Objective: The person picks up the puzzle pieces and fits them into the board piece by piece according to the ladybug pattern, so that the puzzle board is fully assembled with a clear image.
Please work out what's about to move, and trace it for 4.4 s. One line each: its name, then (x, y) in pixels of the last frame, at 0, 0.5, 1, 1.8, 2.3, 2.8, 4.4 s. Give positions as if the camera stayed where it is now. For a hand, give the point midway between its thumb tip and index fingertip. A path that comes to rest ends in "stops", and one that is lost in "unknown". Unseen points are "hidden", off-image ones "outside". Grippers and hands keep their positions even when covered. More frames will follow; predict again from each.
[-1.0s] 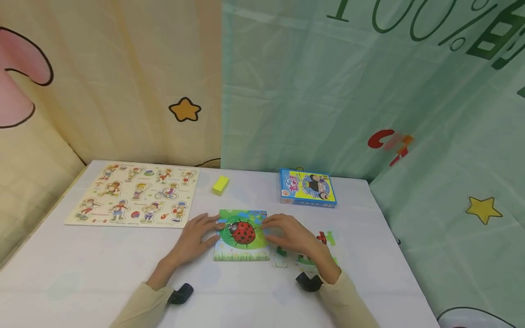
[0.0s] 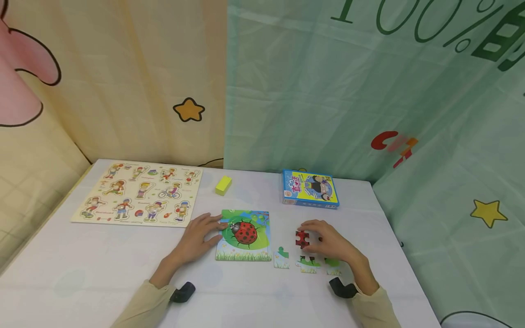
red ladybug-body puzzle piece: (302, 239) (302, 240) (302, 239) (302, 238) (293, 233) (278, 230) (243, 234)
right hand: (299, 242) (300, 242) (301, 241) (299, 240) (291, 238) (276, 235) (244, 237)

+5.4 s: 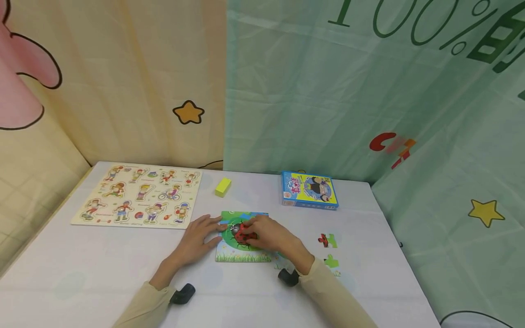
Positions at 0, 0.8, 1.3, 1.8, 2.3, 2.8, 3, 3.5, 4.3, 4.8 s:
right hand: (241, 240) (241, 240) (242, 239) (244, 238) (270, 236) (304, 238) (314, 239) (329, 243) stops

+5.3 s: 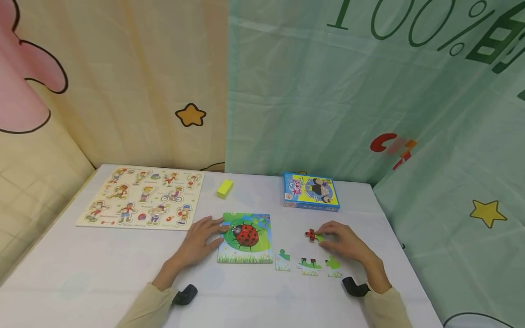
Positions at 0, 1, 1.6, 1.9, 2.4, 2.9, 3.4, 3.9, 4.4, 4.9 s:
red and green puzzle piece: (315, 236) (285, 234) (266, 236) (260, 237) stops
right hand: (316, 242) (286, 239) (270, 241) (264, 242) (261, 242) (261, 242) (260, 242) stops

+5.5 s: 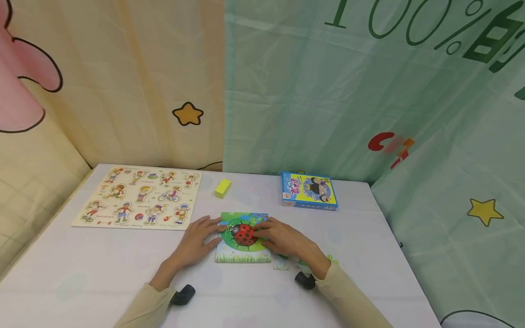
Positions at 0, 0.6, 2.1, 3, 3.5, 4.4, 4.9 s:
right hand: (254, 241) (253, 242) (252, 241) (264, 243) (279, 260) stops

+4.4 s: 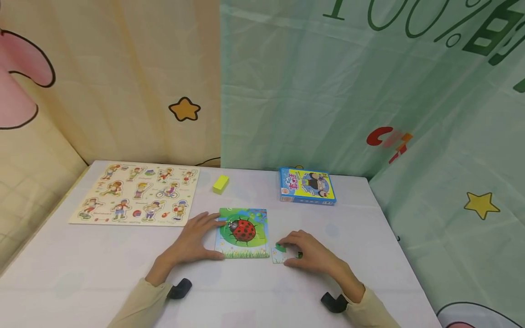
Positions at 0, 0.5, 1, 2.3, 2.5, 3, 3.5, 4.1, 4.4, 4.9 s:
green and pale blue corner puzzle piece: (280, 253) (280, 252) (266, 248) (230, 248) (228, 248) stops
right hand: (280, 256) (280, 257) (267, 255) (231, 254) (230, 252) (227, 252) stops

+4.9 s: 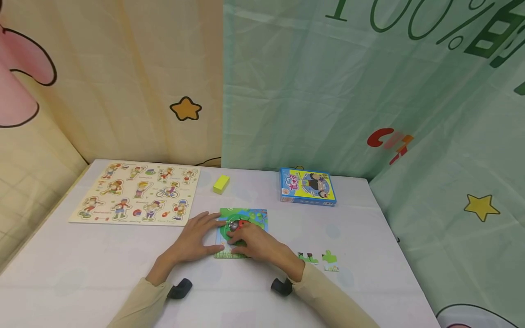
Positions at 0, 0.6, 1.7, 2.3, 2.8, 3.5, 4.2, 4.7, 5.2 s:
grass puzzle piece with black ladybug legs: (308, 260) (308, 260) (308, 260) (306, 259) (306, 256) (292, 246) (255, 241) (243, 247) (242, 248)
right hand: (226, 250) (232, 247) (294, 261) (299, 261) (298, 255) (286, 249) (251, 246) (241, 251) (238, 250)

